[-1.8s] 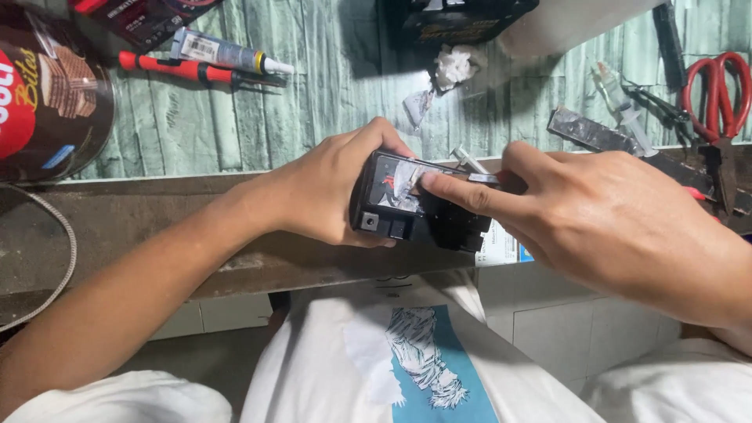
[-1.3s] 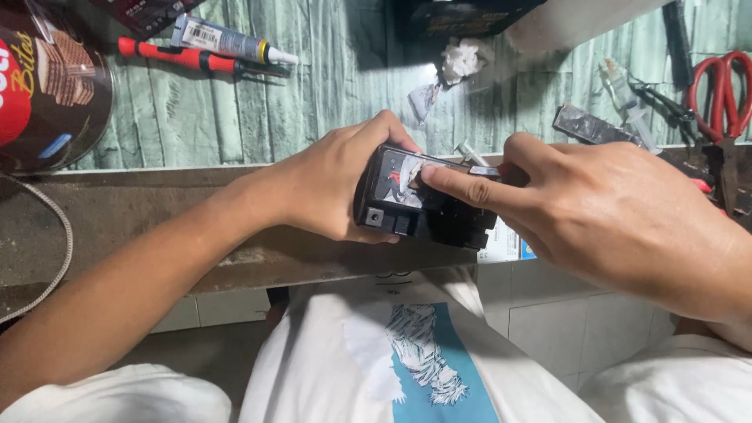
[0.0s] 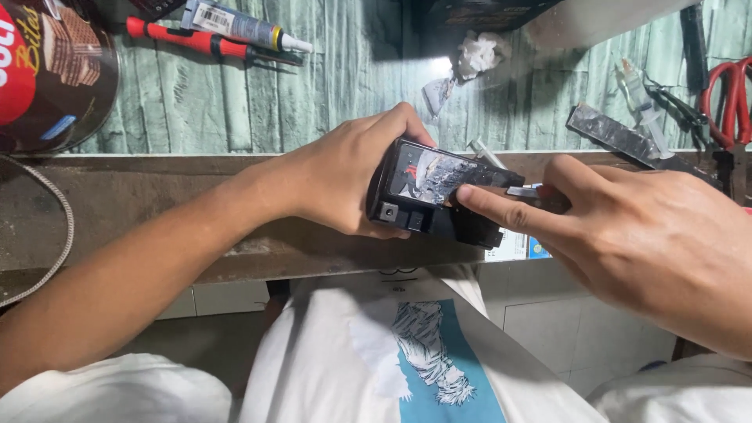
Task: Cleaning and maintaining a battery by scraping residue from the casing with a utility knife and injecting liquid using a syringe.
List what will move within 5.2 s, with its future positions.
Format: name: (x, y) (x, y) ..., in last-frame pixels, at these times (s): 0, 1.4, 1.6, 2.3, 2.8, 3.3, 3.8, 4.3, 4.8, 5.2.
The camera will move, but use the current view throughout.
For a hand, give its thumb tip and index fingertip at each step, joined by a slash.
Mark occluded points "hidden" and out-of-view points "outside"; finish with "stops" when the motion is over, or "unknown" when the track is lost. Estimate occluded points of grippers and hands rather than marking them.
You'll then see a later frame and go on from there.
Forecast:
red and black utility knife: (525, 193) (508, 186) (513, 187) (487, 178) (481, 175) (530, 185) (524, 169) (515, 165) (519, 165) (497, 161)
right hand: (551, 233)/(469, 190) (538, 225)/(455, 184) (542, 232)/(459, 185) (509, 216)/(433, 178) (504, 217)/(429, 169) (551, 221)/(473, 176) (548, 206)/(470, 158) (526, 196)/(460, 162) (531, 201)/(460, 156) (508, 200)/(444, 161)

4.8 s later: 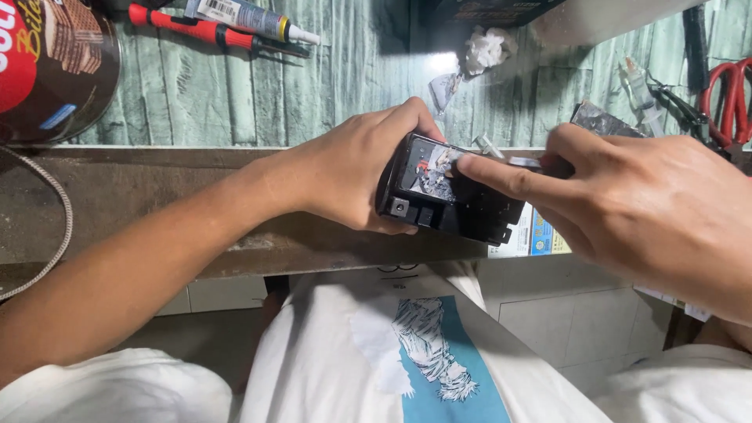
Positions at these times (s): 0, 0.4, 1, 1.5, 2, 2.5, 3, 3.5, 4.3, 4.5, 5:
red and black utility knife: (528, 163) (506, 159) (508, 176) (515, 183) (521, 184) (514, 179) (579, 182) (557, 241) (546, 228) (540, 223) (532, 214)
left hand: (410, 234)/(433, 143) (412, 234)/(433, 145) (413, 234)/(431, 145) (413, 235)/(435, 145) (412, 233)/(435, 144) (415, 232)/(436, 143) (404, 234)/(443, 146) (407, 236)/(445, 155) stops
right hand: (538, 199)/(468, 154) (516, 198)/(453, 159) (524, 214)/(458, 176) (543, 225)/(462, 179) (547, 231)/(465, 180) (546, 224)/(462, 175) (570, 209)/(526, 172) (568, 289)/(509, 225) (566, 268)/(497, 218) (562, 264)/(491, 212) (554, 260)/(477, 204)

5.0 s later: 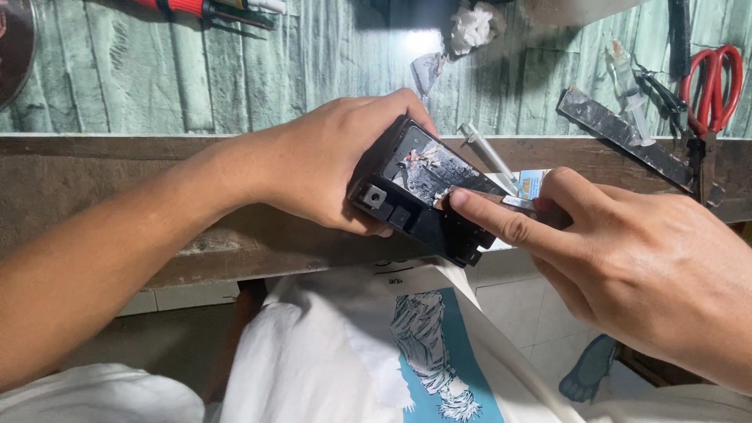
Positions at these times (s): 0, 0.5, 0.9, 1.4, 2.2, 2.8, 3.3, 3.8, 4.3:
red and black utility knife: (521, 204) (513, 193) (507, 187) (503, 185) (499, 185) (492, 186) stops
right hand: (542, 252)/(463, 194) (534, 245)/(453, 180) (528, 230)/(443, 174) (530, 230)/(442, 170) (528, 234)/(437, 170) (520, 234)/(432, 171) (516, 234)/(433, 172) (513, 240)/(431, 173) (501, 237)/(434, 172)

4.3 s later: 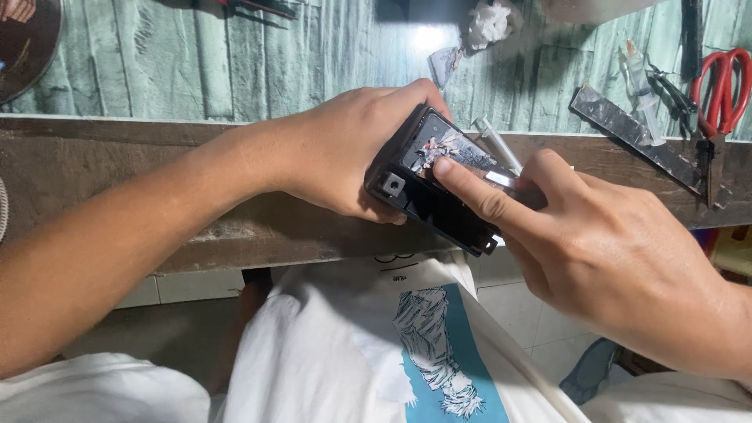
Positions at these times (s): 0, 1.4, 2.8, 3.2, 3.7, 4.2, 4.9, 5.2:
black battery: (438, 182) (445, 182) (461, 176) (465, 175) (480, 168) (484, 160) (480, 156) (461, 194)
red and black utility knife: (503, 181) (534, 196) (511, 183) (510, 184) (513, 186) (516, 185) (583, 187) (562, 211)
crumpled sticker residue: hidden hidden hidden hidden hidden hidden (450, 132) (444, 172)
left hand: (404, 219)/(439, 134) (404, 219)/(445, 130) (422, 216)/(440, 121) (424, 212)/(437, 119) (438, 204)/(442, 121) (453, 199)/(438, 111) (449, 199)/(441, 108) (421, 229)/(455, 147)
right hand: (515, 230)/(451, 163) (552, 240)/(477, 180) (529, 235)/(455, 160) (531, 233)/(455, 162) (522, 230)/(461, 159) (521, 229)/(465, 158) (569, 218)/(524, 162) (562, 251)/(517, 191)

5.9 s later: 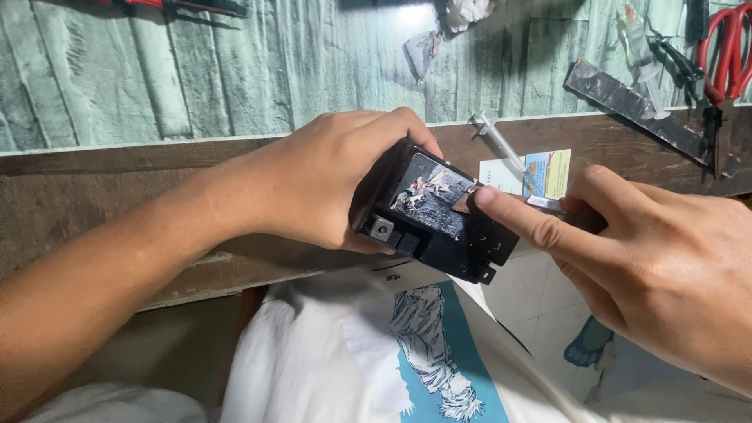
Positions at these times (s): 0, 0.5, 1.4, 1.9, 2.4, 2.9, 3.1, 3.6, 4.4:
red and black utility knife: (545, 204) (538, 199) (530, 194) (525, 193) (516, 189) (566, 227) (563, 216) (551, 200) (541, 189)
right hand: (561, 244)/(488, 190) (554, 243)/(477, 184) (552, 235)/(471, 178) (544, 243)/(464, 178) (534, 231)/(462, 176) (559, 278)/(512, 202) (565, 263)/(507, 194) (568, 242)/(500, 185) (558, 233)/(487, 177)

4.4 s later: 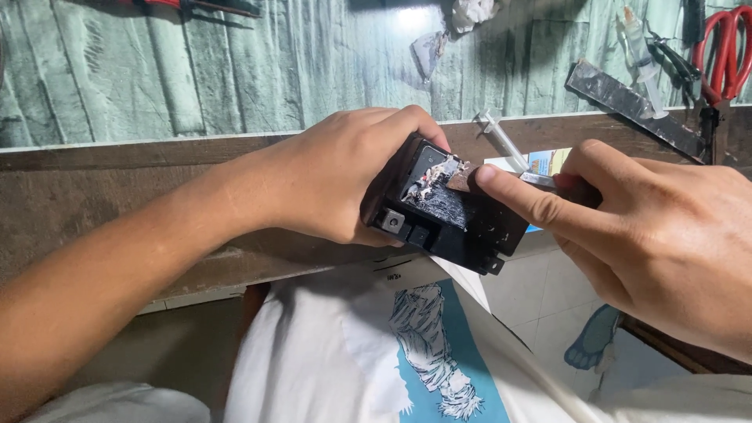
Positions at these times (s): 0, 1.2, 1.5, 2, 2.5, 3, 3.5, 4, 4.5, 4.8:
black battery: (447, 204) (448, 205) (446, 205) (458, 209) stops
red and black utility knife: (541, 181) (528, 174) (523, 173) (613, 190) (579, 137) (603, 61) (622, 48) (596, 47) stops
crumpled sticker residue: (439, 172) (439, 171) (438, 171) (502, 190) (484, 123) (506, 36) (470, 39) (464, 35) (475, 38) (467, 39)
left hand: (408, 237)/(438, 152) (405, 236)/(437, 151) (404, 237)/(433, 153) (408, 240)/(441, 158) (508, 180)/(519, 99) (496, 46)/(501, 34) (434, 46)/(474, 34) (448, 36)/(463, 29) (479, 28)/(451, 35) (455, 40)/(463, 26)
right hand: (557, 224)/(487, 170) (544, 211)/(473, 165) (538, 206)/(469, 164) (613, 224)/(549, 166) (566, 146)/(535, 133) (595, 70)/(568, 60) (603, 62)/(596, 35) (570, 62)/(577, 33) (574, 60)/(583, 26) (573, 63)/(575, 25)

